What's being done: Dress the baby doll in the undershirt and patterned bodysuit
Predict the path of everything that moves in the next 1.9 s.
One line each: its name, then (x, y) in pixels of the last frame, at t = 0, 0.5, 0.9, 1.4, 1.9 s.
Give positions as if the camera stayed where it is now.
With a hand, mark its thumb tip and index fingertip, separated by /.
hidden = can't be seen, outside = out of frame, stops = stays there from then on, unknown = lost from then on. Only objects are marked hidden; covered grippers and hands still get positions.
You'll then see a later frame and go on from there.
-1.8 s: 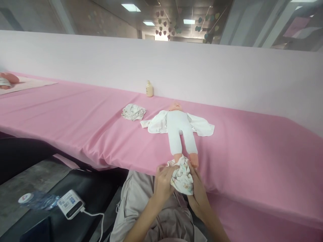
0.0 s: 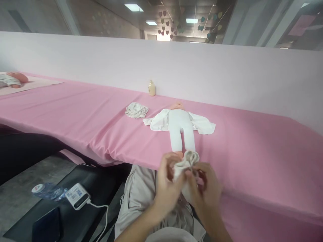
cream pants with orange print: (186, 169) (187, 172) (193, 186) (192, 186) (186, 181)
left hand: (185, 167)/(178, 159) (199, 203)/(208, 187) (188, 178)/(192, 165) (191, 176)/(183, 174) (187, 170)/(185, 165)
right hand: (192, 171)/(195, 170) (197, 183)/(198, 174) (203, 176)/(200, 174) (199, 172)/(197, 168) (195, 175)/(193, 169)

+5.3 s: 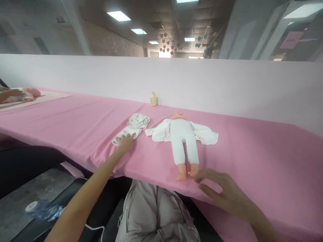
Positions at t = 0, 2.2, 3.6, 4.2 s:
baby doll: (182, 132) (182, 130) (185, 131) (175, 124)
white undershirt with faint print: (203, 134) (203, 131) (211, 136) (195, 136)
left hand: (134, 139)/(134, 135) (162, 128)/(163, 126) (182, 134)/(177, 127) (170, 127)/(166, 120)
right hand: (201, 184)/(194, 181) (182, 120)/(182, 114) (199, 133)/(197, 128) (205, 136)/(203, 132)

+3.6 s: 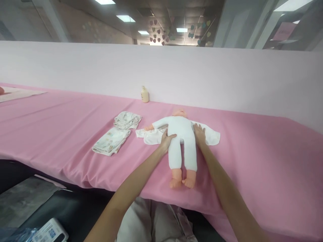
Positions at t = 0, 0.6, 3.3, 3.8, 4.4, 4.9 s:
baby doll: (181, 132) (169, 124) (152, 120) stops
white undershirt with faint print: (209, 136) (191, 136) hidden outside outside outside
left hand: (177, 135)/(171, 127) (163, 127)/(158, 119) (133, 146)/(131, 140) unknown
right hand: (196, 132)/(193, 126) (202, 135)/(200, 130) unknown

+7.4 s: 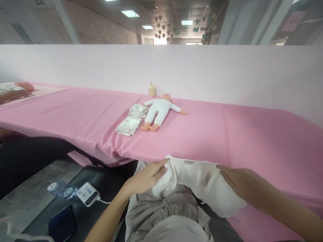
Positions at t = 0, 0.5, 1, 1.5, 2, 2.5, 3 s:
white undershirt with faint print: (199, 182) (186, 173) (189, 173) (200, 177) (202, 193) (189, 185) (177, 188)
left hand: (166, 169)/(171, 159) (170, 162)/(177, 156) (170, 155)/(174, 157) (179, 189)/(162, 191) (185, 170)/(174, 172) (183, 160)/(178, 160) (184, 167)/(182, 163)
right hand: (225, 175)/(220, 177) (207, 169)/(205, 170) (214, 161)/(216, 168) (217, 171)/(219, 178) (213, 169)/(204, 169) (203, 159)/(200, 162) (188, 170)/(188, 172)

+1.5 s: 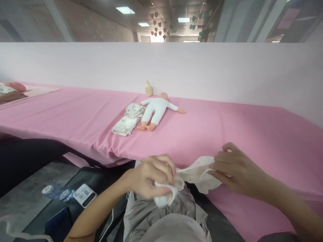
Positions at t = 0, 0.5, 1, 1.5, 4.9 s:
white undershirt with faint print: (194, 175) (196, 191) (184, 184) (173, 187) (146, 178)
left hand: (174, 189)/(156, 191) (180, 169)/(169, 171) (179, 159)/(174, 159) (180, 166)/(178, 162) (146, 165)/(148, 153)
right hand: (211, 169)/(214, 175) (207, 167)/(200, 168) (198, 157)/(195, 161) (184, 168)/(183, 171) unknown

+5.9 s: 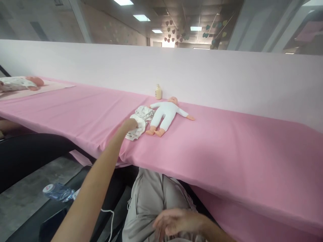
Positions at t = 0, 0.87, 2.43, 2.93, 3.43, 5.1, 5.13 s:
leaf-patterned wrap top: (145, 112) (141, 112) (249, 158) (248, 133) (205, 137) (196, 145) (195, 144)
right hand: (166, 234)/(154, 228) (142, 114)/(139, 112) (251, 171)/(248, 163) (251, 114)/(246, 117) (196, 118)/(190, 121) (218, 133)/(218, 134) (218, 132)/(217, 132)

